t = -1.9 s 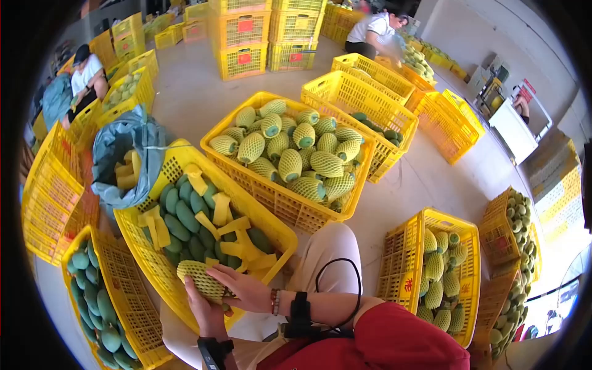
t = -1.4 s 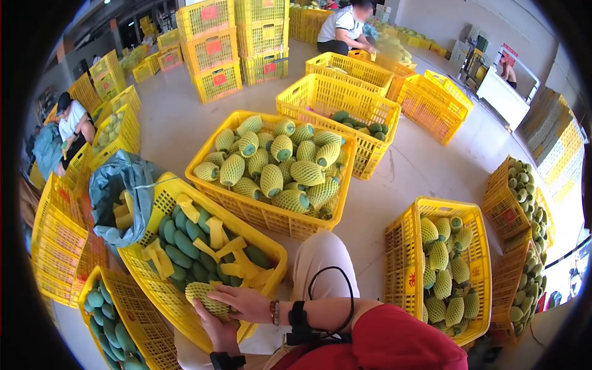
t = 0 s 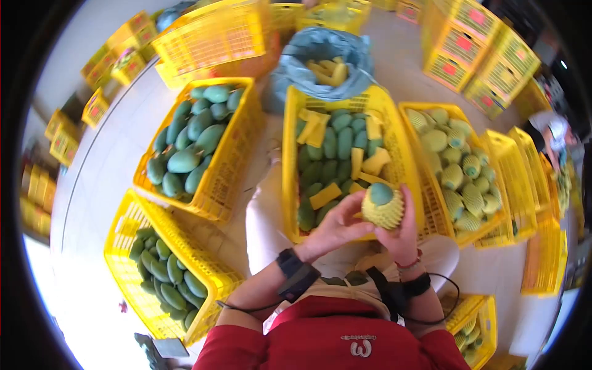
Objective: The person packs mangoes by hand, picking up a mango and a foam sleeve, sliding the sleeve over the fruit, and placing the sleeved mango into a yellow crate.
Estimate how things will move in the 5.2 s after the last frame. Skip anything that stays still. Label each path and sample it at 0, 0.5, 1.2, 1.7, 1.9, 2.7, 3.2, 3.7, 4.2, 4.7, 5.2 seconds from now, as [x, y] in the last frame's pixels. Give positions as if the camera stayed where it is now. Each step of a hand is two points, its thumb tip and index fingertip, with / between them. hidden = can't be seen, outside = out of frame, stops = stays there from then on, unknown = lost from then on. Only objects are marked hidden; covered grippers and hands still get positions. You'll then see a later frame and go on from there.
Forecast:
green mango in foam sleeve: [382, 205] [381, 217] [375, 223] [235, 223] [159, 247] [169, 278] [177, 277] stops
green mango: hidden hidden hidden hidden hidden hidden hidden [358, 135] [343, 133] [382, 147] [356, 212]
yellow foam net sleeve: hidden hidden hidden hidden hidden hidden [317, 205] [321, 209] [323, 219] [333, 195] [339, 192]
left hand: [374, 227]/[371, 192] [363, 214]/[366, 208] [357, 215]/[364, 208] [229, 229]/[237, 212] [158, 248]/[158, 240] [178, 279]/[161, 282] [179, 225]/[170, 218] [338, 207]/[341, 195] [337, 211]/[336, 207] [322, 181]/[329, 185] [335, 195]/[336, 189]
right hand: [376, 229]/[400, 188] [387, 218]/[391, 203] [392, 223]/[388, 206] [372, 213]/[367, 202] [361, 201]/[356, 191] [336, 199]/[334, 192] [391, 181]/[389, 178] [357, 151]/[360, 148] [336, 140]/[351, 137] [393, 143]/[374, 141] [370, 211]/[350, 204]

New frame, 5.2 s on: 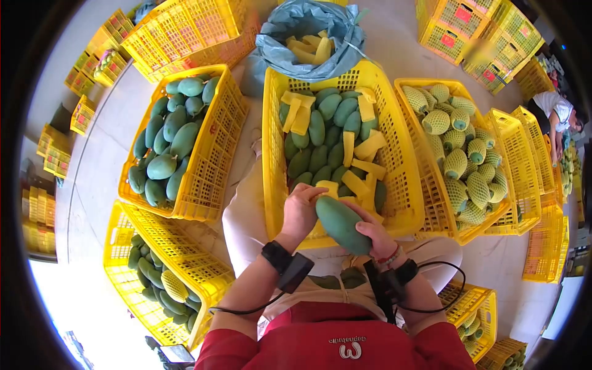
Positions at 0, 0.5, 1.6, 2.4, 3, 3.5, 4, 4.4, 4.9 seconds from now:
green mango: [343, 225] [355, 218] [384, 165] [485, 112] hidden hidden hidden hidden hidden
yellow foam net sleeve: [327, 191] [330, 184] [374, 168] [484, 111] hidden hidden hidden hidden hidden
green mango: hidden hidden hidden [354, 123] [354, 122] [357, 107] [367, 177] [359, 225] [360, 189]
yellow foam net sleeve: hidden hidden hidden hidden hidden [352, 191] [316, 181] [322, 182] [351, 177]
left hand: [321, 199]/[322, 190] [326, 216]/[325, 213] [374, 199]/[357, 173] [322, 178]/[314, 163] [349, 220]/[351, 216] [343, 184]/[338, 190] [306, 180]/[310, 178] [330, 204]/[336, 196] [349, 217]/[345, 207]
right hand: [360, 223]/[337, 210] [345, 232]/[355, 203] [389, 200]/[404, 178] [483, 113]/[491, 106] [346, 124]/[363, 127] [357, 108]/[363, 104] [387, 167]/[354, 162] [364, 223]/[359, 193] [358, 203]/[374, 183]

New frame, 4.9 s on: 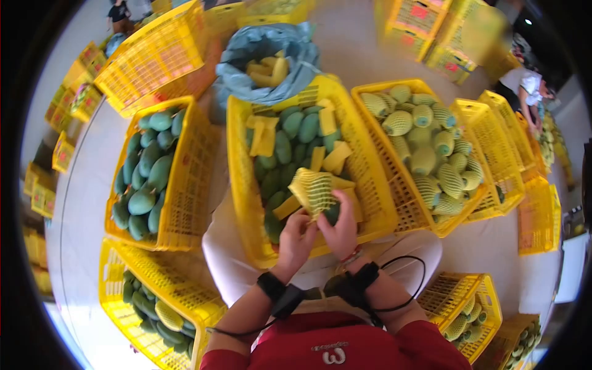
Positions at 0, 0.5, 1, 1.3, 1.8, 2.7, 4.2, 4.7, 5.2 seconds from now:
green mango: [323, 201] [327, 206] [382, 118] [415, 93] hidden hidden hidden hidden hidden
yellow foam net sleeve: [313, 191] [330, 189] [382, 118] [415, 93] hidden hidden hidden hidden hidden
green mango: [283, 147] [283, 147] [283, 147] [283, 147] [282, 141] [327, 226] [338, 159] [393, 91] [397, 95]
yellow foam net sleeve: hidden hidden hidden [294, 195] [293, 197] [289, 200] [337, 160] [393, 91] [397, 95]
left hand: [316, 229]/[311, 220] [330, 227]/[312, 198] [336, 181]/[325, 152] [293, 194]/[284, 183] [296, 200]/[292, 198] [297, 207]/[298, 198] [341, 184]/[321, 162] [284, 175]/[274, 163] [263, 141]/[260, 139]
right hand: [323, 214]/[335, 193] [336, 201]/[336, 195] [387, 117]/[381, 112] [417, 85]/[421, 85] [277, 149]/[289, 140] [331, 225]/[322, 205] [341, 158]/[356, 138] [389, 95]/[396, 79] [293, 126]/[295, 111]

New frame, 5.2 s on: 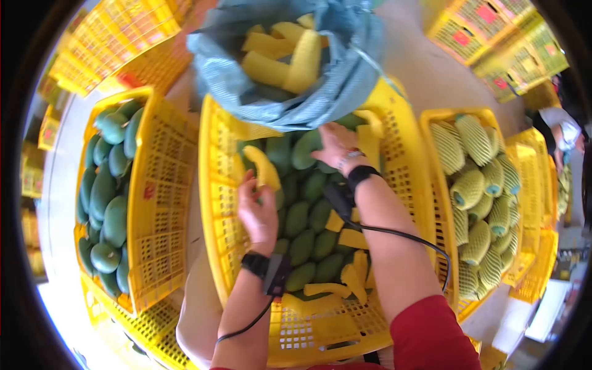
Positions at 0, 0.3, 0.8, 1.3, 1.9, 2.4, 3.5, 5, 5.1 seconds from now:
green mango: [308, 149] [310, 164] [359, 300] [358, 366] [375, 352] [375, 368] [491, 113] stops
yellow foam net sleeve: [263, 169] [268, 176] [345, 314] [322, 360] [368, 357] [391, 368] [492, 117] stops
green mango: [337, 149] [337, 149] [337, 149] [337, 149] [337, 149] [337, 149] [337, 149] [359, 186] [365, 232]
yellow foam net sleeve: hidden hidden hidden hidden hidden hidden hidden [276, 247] [282, 258]
left hand: [263, 186]/[258, 180] [268, 193]/[263, 191] [338, 323]/[341, 309] [333, 359]/[338, 352] outside outside/[355, 361] [362, 210]/[360, 197] [245, 241]/[267, 232] [243, 251]/[270, 243]
right hand: [315, 152]/[320, 124] [312, 171]/[318, 151] [386, 292]/[364, 287] outside/[361, 357] [370, 369]/[402, 352] outside [488, 116]/[499, 101] [357, 203]/[363, 176] [384, 251]/[364, 221]

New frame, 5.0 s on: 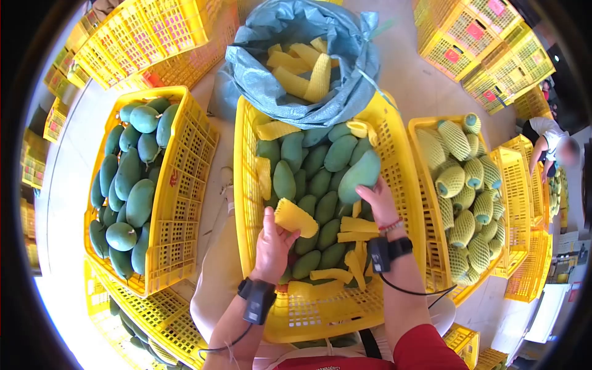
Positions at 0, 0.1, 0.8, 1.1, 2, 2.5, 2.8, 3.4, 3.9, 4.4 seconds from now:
green mango: [360, 177] [366, 206] [360, 318] [362, 332] [366, 313] [378, 303] [382, 282] [495, 156] hidden hidden
yellow foam net sleeve: [296, 218] [300, 228] [324, 300] [331, 310] [383, 308] [392, 315] [390, 303] [495, 158] hidden hidden
yellow foam net sleeve: hidden hidden hidden hidden hidden hidden hidden [362, 226] [362, 226] [353, 242]
left hand: [272, 211]/[288, 208] [270, 220]/[289, 219] [319, 299]/[333, 289] [332, 324]/[338, 315] [373, 350]/[356, 307] [380, 343]/[364, 291] [384, 317]/[368, 278] [349, 255]/[342, 231] [352, 240]/[351, 221] [339, 247]/[336, 241]
right hand: [359, 185]/[362, 168] [382, 212]/[365, 195] [389, 323]/[357, 314] [378, 348]/[368, 318] [402, 328]/[410, 321] [396, 344]/[399, 345] [382, 341]/[389, 339] [494, 156]/[506, 156] [424, 163]/[425, 148] [325, 152]/[353, 152]

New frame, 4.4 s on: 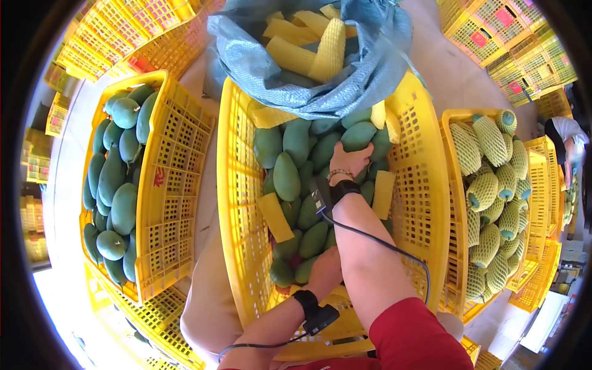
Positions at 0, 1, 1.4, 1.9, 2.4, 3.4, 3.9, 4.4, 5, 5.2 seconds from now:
green mango: [358, 136] [368, 340] outside outside outside outside [409, 350] outside outside outside
yellow foam net sleeve: [365, 255] [323, 323] [319, 336] [315, 339] [320, 349] [376, 359] [406, 338] outside outside outside
left hand: [348, 260]/[345, 252] [308, 338]/[322, 320] [322, 353]/[322, 341] [327, 353]/[326, 339] outside/[342, 364] outside/[348, 357] outside outside/[357, 360] outside outside
right hand: [337, 142]/[371, 144] [388, 349]/[370, 325] outside/[342, 364] outside/[349, 361] outside/[350, 360] outside [413, 361]/[420, 328] outside outside outside

